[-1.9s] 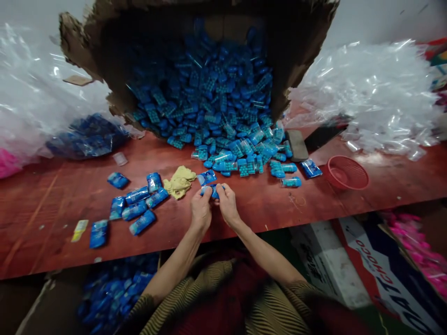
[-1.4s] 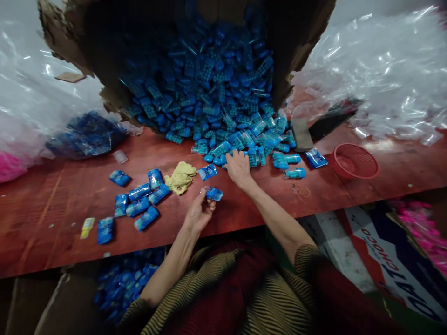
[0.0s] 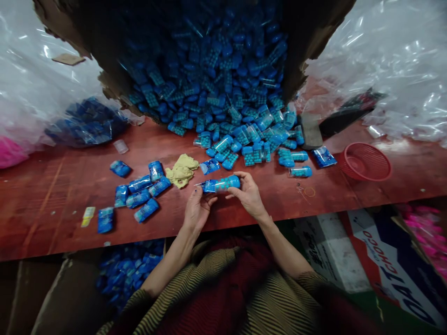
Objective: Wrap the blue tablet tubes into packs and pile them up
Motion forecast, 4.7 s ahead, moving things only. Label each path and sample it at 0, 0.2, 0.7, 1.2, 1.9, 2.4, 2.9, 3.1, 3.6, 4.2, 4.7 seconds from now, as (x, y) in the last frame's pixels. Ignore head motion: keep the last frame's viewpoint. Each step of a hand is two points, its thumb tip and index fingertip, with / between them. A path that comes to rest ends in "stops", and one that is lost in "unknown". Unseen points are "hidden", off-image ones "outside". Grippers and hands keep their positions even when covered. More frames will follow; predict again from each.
blue printed wrapper sleeve: (209, 187) (209, 187) (209, 186) (208, 183) (210, 186) (214, 191) (215, 190) (213, 191) (215, 192) (212, 192) (215, 193)
blue tablet tube: (228, 183) (228, 184) (227, 186) (222, 188) (218, 191) (219, 194) stops
left hand: (202, 183)/(206, 184) (202, 185)/(204, 185) (202, 184)/(205, 185) (206, 180)/(207, 183) (217, 188)/(219, 185) (223, 193)/(226, 191) (222, 192)/(227, 194) (222, 193)/(228, 190) (223, 195)/(228, 191) (221, 192)/(225, 190) (224, 197)/(228, 195)
right hand: (227, 189)/(235, 174) (228, 189)/(236, 177) (226, 190)/(237, 181) (220, 195)/(229, 186) (219, 200)/(224, 186) (221, 209)/(214, 184) (220, 209)/(213, 180) (222, 208)/(214, 178) (224, 207)/(213, 183) (221, 204)/(215, 183) (223, 210)/(217, 187)

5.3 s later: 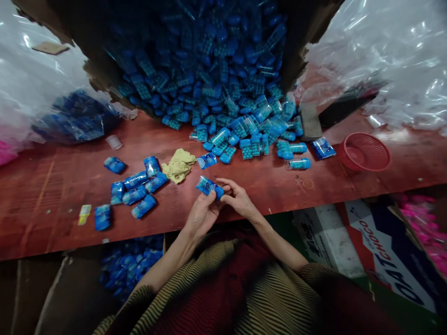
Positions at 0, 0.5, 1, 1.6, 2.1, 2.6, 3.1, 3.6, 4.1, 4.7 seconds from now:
blue printed wrapper sleeve: (208, 188) (206, 187) (210, 192) (205, 190) (175, 190) (126, 192) stops
blue tablet tube: (211, 189) (208, 188) (213, 194) (208, 192) (178, 191) (127, 192) stops
blue printed wrapper sleeve: (207, 160) (207, 160) (207, 160) (207, 160) (207, 160) (207, 160) (206, 167) (207, 174) (210, 180) (207, 179)
left hand: (217, 190)/(221, 186) (216, 188)/(215, 188) (218, 195)/(220, 190) (213, 191)/(215, 189) (173, 184)/(181, 188) (159, 179)/(157, 172) (190, 172)/(189, 165) (207, 175)/(207, 177) stops
right hand: (218, 198)/(215, 181) (216, 197)/(214, 190) (214, 210)/(212, 187) (215, 197)/(209, 185) (207, 194)/(200, 189) (173, 175)/(169, 163) (210, 167)/(208, 168) (210, 179)/(206, 177) (213, 176)/(214, 181) (213, 175)/(216, 183)

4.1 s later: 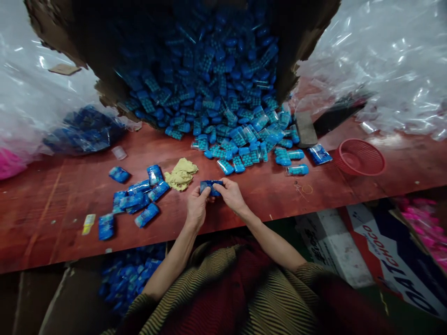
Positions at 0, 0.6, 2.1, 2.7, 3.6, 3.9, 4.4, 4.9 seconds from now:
blue tablet tube: (225, 167) (225, 167) (223, 177) (224, 190) (218, 195) (216, 193) (213, 200) (217, 200)
left hand: (212, 187)/(208, 186) (210, 184)/(207, 187) (200, 193)/(204, 196) (201, 188)/(204, 193) (198, 189)/(201, 194) (205, 187)/(204, 189) (210, 194)/(211, 188) (217, 194)/(221, 190)
right hand: (214, 183)/(216, 189) (214, 183)/(217, 191) (222, 179)/(223, 174) (227, 188)/(223, 182) (226, 195)/(220, 190) (218, 194)/(219, 188) (217, 206)/(214, 179) (221, 210)/(211, 183)

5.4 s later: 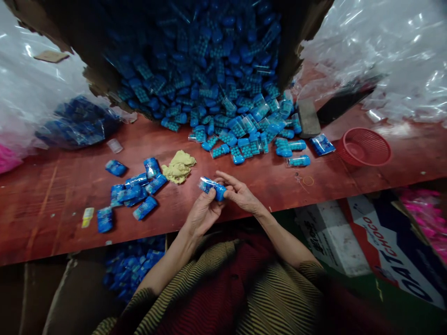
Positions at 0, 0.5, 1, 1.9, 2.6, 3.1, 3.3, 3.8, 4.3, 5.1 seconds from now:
blue printed wrapper sleeve: (211, 188) (208, 189) (208, 186) (205, 183) (203, 185) (203, 187) (200, 191) (198, 197) (199, 200) (185, 202)
blue tablet tube: (215, 190) (212, 189) (212, 187) (210, 185) (206, 187) (206, 188) (204, 192) (201, 197) (202, 201) (188, 202)
left hand: (217, 187)/(221, 182) (215, 187)/(218, 182) (217, 185)/(220, 184) (214, 186)/(215, 185) (211, 183)/(217, 186) (210, 189)/(210, 184) (205, 192)/(206, 187) (198, 196)/(199, 195) (201, 200)/(200, 198) (186, 200)/(190, 201)
right hand: (221, 193)/(214, 173) (220, 191)/(211, 176) (219, 189)/(213, 173) (218, 190)/(214, 177) (215, 193)/(212, 184) (214, 192)/(212, 183) (210, 199)/(207, 188) (212, 205)/(202, 200) (210, 200)/(209, 190) (192, 209)/(191, 199)

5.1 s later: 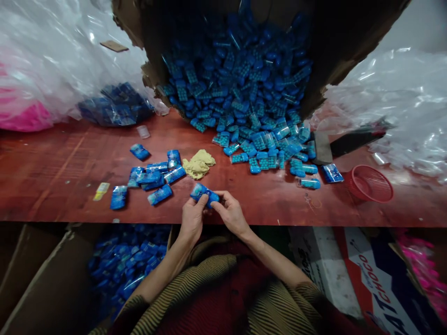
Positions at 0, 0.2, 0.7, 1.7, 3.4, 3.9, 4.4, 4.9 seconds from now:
blue printed wrapper sleeve: (203, 195) (156, 189) hidden hidden hidden hidden hidden hidden
blue tablet tube: (206, 195) (158, 189) hidden hidden hidden hidden hidden hidden
stack of flat blue wrapper sleeves: hidden hidden hidden hidden hidden hidden (329, 108) (294, 175)
crumpled yellow cloth: (199, 164) (199, 164) (189, 159) (195, 161) stops
left hand: (206, 192)/(206, 195) (163, 188)/(152, 185) (199, 174)/(186, 161) (267, 178)/(263, 165) unknown
right hand: (210, 202)/(209, 193) (201, 190)/(201, 174) (189, 156)/(194, 153) (292, 166)/(290, 160) unknown

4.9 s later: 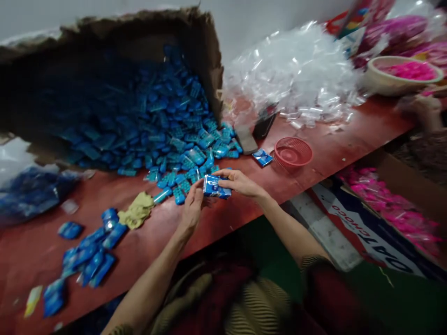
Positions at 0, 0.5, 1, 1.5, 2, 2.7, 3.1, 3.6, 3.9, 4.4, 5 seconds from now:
stack of flat blue wrapper sleeves: (216, 187) (190, 230) (175, 238) (170, 242) (164, 243) (172, 230) (175, 233) (181, 241) (171, 238) (166, 227) (160, 232)
left hand: (202, 189)/(203, 182) (183, 220)/(186, 225) (167, 227)/(172, 231) (164, 229)/(167, 233) (165, 229)/(165, 232) (166, 221)/(167, 227) (169, 224)/(171, 225) (183, 231)/(181, 224) (175, 219)/(172, 215) (160, 227)/(168, 217) (151, 224)/(166, 221)
right hand: (216, 184)/(210, 177) (191, 220)/(193, 222) (180, 227)/(175, 227) (171, 233)/(170, 234) (165, 239)/(160, 241) (223, 245)/(230, 246) (263, 210)/(268, 212) (236, 229)/(228, 205) (170, 231)/(162, 216) (171, 219)/(168, 210) (165, 225)/(165, 222)

